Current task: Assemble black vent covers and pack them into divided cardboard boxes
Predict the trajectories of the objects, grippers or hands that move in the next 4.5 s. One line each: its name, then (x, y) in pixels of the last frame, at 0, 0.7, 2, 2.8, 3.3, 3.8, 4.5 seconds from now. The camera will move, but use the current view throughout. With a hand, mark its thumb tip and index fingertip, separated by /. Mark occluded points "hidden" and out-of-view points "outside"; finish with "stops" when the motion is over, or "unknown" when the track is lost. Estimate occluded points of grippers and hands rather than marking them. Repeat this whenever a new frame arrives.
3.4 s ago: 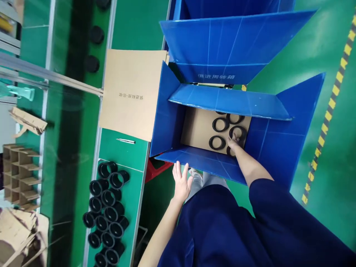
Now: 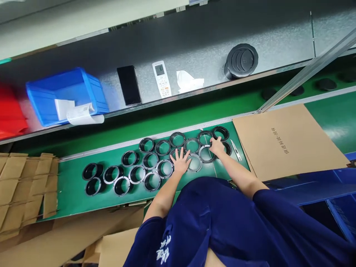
round black louvered vent cover: hidden hidden hidden (191, 165) (199, 177) (200, 172) (197, 171)
right hand: (211, 149)/(211, 143) (209, 157)/(209, 143) (243, 92)/(242, 96) (201, 173)/(198, 170) (205, 173)/(199, 170) (204, 183)/(198, 168) (205, 169)/(198, 165)

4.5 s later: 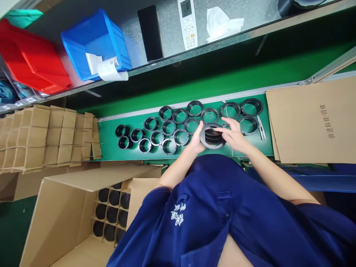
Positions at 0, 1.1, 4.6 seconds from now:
round black louvered vent cover: (213, 136) (226, 129) hidden
left hand: (202, 122)/(215, 128) (200, 132)/(211, 137) (160, 184)/(147, 175)
right hand: (222, 134)/(215, 131) (217, 137)/(225, 121) unknown

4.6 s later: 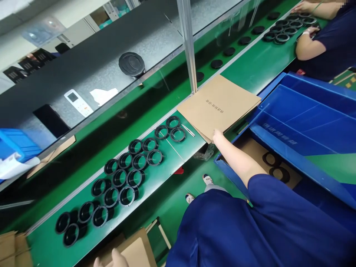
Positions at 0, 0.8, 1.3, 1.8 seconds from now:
left hand: (118, 245)/(99, 247) (174, 243)/(169, 219) outside unknown

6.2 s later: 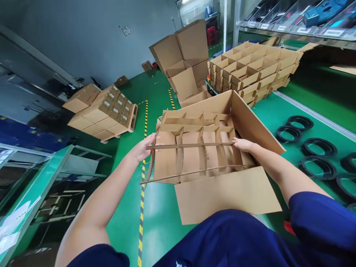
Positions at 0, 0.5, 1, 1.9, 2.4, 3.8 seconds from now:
cardboard divider grid: (195, 147) (209, 145) stops
left hand: (156, 133)/(159, 134) (176, 146)/(173, 144) (165, 152)/(166, 148) unknown
right hand: (235, 148)/(236, 151) (242, 142)/(246, 144) (233, 143)/(234, 145) (205, 151)/(204, 149) (208, 148)/(207, 148) (193, 155)/(190, 155)

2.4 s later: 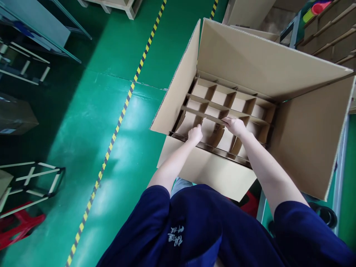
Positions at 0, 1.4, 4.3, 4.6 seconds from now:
cardboard divider grid: (224, 119) (228, 122) (233, 122) (232, 122)
left hand: (200, 131)/(199, 128) (180, 124)/(180, 123) stops
right hand: (224, 123)/(222, 122) (203, 120)/(199, 116) (195, 121)/(187, 113) (194, 118)/(188, 112)

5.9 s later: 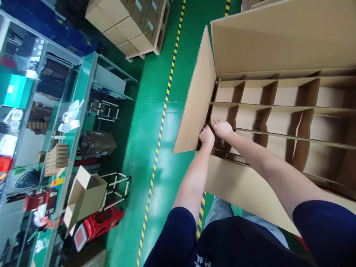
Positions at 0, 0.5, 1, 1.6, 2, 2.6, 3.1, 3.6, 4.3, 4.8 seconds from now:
cardboard divider grid: (275, 122) (279, 121) (278, 121) (276, 119) (272, 118) (268, 118) stops
left hand: (206, 129)/(208, 130) (226, 132)/(225, 129) (233, 134)/(232, 135) (241, 136)/(245, 125) (254, 140)/(259, 129) (254, 140)/(259, 129) (286, 142)/(302, 133) (279, 135)/(301, 132) (287, 135)/(313, 134) (292, 136)/(315, 133)
right hand: (214, 126)/(213, 127) (277, 123)/(271, 121) (253, 136)/(248, 129) (288, 131)/(278, 121) outside outside (312, 146)/(311, 146) (300, 147)/(296, 152) outside/(347, 156) (304, 145)/(302, 149)

